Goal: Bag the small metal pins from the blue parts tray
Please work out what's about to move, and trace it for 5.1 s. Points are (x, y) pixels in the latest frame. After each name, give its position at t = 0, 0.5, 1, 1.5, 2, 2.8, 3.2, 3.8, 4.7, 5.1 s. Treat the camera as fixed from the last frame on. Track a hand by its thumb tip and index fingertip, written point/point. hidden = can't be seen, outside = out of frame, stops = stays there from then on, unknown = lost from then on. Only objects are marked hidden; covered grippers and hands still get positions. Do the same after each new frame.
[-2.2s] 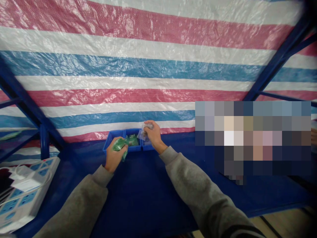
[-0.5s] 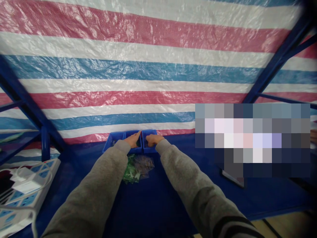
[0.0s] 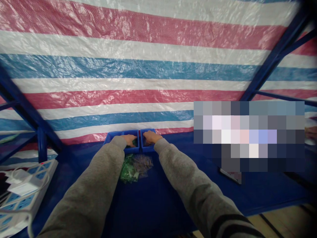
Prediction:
bunch of green plastic bags: hidden (134, 143) (134, 142) (134, 139) (127, 152) (129, 160) hidden hidden hidden hidden
bunch of clear plastic bags: (147, 141) (146, 142) (146, 142) (147, 141) (145, 133) (145, 158) hidden hidden hidden hidden
right hand: (147, 146)/(145, 138) (150, 143)/(144, 141) (148, 144)/(144, 139) (148, 143)/(146, 141) (147, 134)/(146, 132) (142, 141)/(142, 139) (148, 143)/(145, 139) (145, 135)/(145, 136) (139, 172)/(137, 158) (135, 167)/(132, 157)

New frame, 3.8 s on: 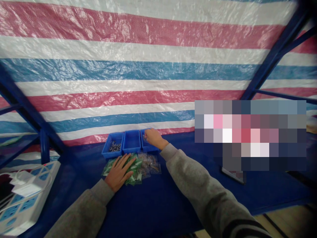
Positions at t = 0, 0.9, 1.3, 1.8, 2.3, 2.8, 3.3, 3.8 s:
bunch of clear plastic bags: (151, 165) (148, 165) (144, 164) (145, 165) (146, 166) (149, 166) stops
blue parts tray: (113, 144) (113, 144) (113, 144) (113, 144) (113, 144) (117, 143) (114, 142) (134, 143)
small metal pins: (114, 146) (114, 146) (114, 146) (114, 146) (114, 146) (117, 147) (114, 143) (134, 149)
left hand: (132, 172)/(135, 159) (128, 174)/(128, 159) (127, 168)/(127, 158) (127, 190)/(131, 165) (126, 178)/(132, 166) (119, 152)/(119, 147) (115, 150)/(116, 148) (137, 165)/(141, 160)
right hand: (146, 136)/(147, 136) (141, 172)/(138, 158) (137, 167)/(134, 158) (136, 184)/(135, 159) (136, 179)/(135, 160) (140, 169)/(138, 157) (142, 161)/(140, 154) (138, 140)/(140, 133)

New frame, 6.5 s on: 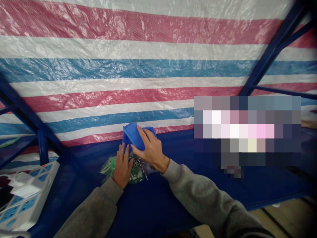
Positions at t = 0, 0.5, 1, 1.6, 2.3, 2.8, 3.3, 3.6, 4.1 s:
blue parts tray: (134, 136) (137, 133) (134, 138) (108, 143) (114, 141) stops
left hand: (133, 159)/(129, 146) (133, 165)/(133, 152) (130, 160)/(132, 155) (107, 148)/(108, 146) (109, 151)/(112, 148) (112, 152)/(114, 150) (116, 152)/(119, 150) (117, 152)/(120, 150) (116, 153)/(118, 145)
right hand: (134, 146)/(138, 127) (136, 142)/(142, 123) (139, 135)/(144, 127) (144, 147)/(146, 140) (144, 149)/(144, 144) (144, 149)/(143, 143) (145, 147)/(144, 146) (145, 145)/(144, 145) (141, 151)/(142, 141)

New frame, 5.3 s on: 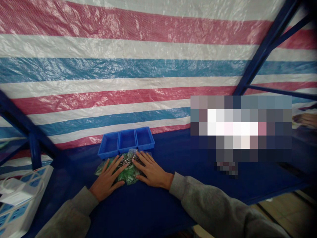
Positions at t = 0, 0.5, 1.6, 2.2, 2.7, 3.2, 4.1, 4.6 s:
left hand: (124, 180)/(127, 164) (122, 180)/(124, 163) (121, 175)/(122, 161) (118, 168)/(121, 157) (123, 171)/(123, 157) (123, 172)/(127, 161) (122, 170)/(122, 157) (123, 169)/(122, 156)
right hand: (137, 179)/(134, 160) (137, 178)/(135, 159) (137, 179)/(136, 157) (134, 180)/(134, 157) (137, 174)/(142, 153) (135, 171)/(138, 155) (135, 171)/(137, 154) (135, 168)/(136, 152)

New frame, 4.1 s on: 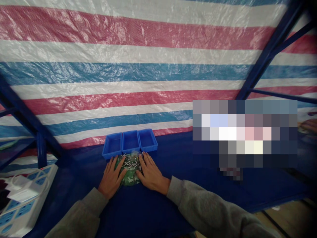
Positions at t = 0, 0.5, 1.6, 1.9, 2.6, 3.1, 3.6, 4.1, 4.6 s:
left hand: (125, 171)/(125, 158) (126, 170)/(125, 156) (126, 146)/(129, 146) (126, 149)/(128, 149) (128, 157)/(129, 154) (127, 157)/(128, 156) stops
right hand: (138, 172)/(140, 155) (138, 169)/(138, 152) (138, 158)/(140, 158) (138, 157)/(139, 158) (136, 152)/(135, 152) (136, 154)/(133, 154) (136, 154)/(134, 152) (136, 154)/(134, 151) (135, 155)/(133, 155)

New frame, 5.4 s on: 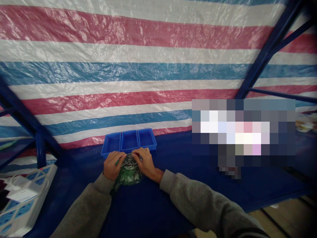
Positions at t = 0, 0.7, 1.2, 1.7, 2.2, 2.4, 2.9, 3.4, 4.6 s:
left hand: (125, 157)/(126, 157) (123, 157)/(125, 156) (123, 156)/(127, 150) (125, 157)/(125, 151) (126, 158)/(125, 153) (126, 158)/(126, 153) (126, 158)/(127, 157) (125, 158)/(127, 157) (122, 158)/(127, 154)

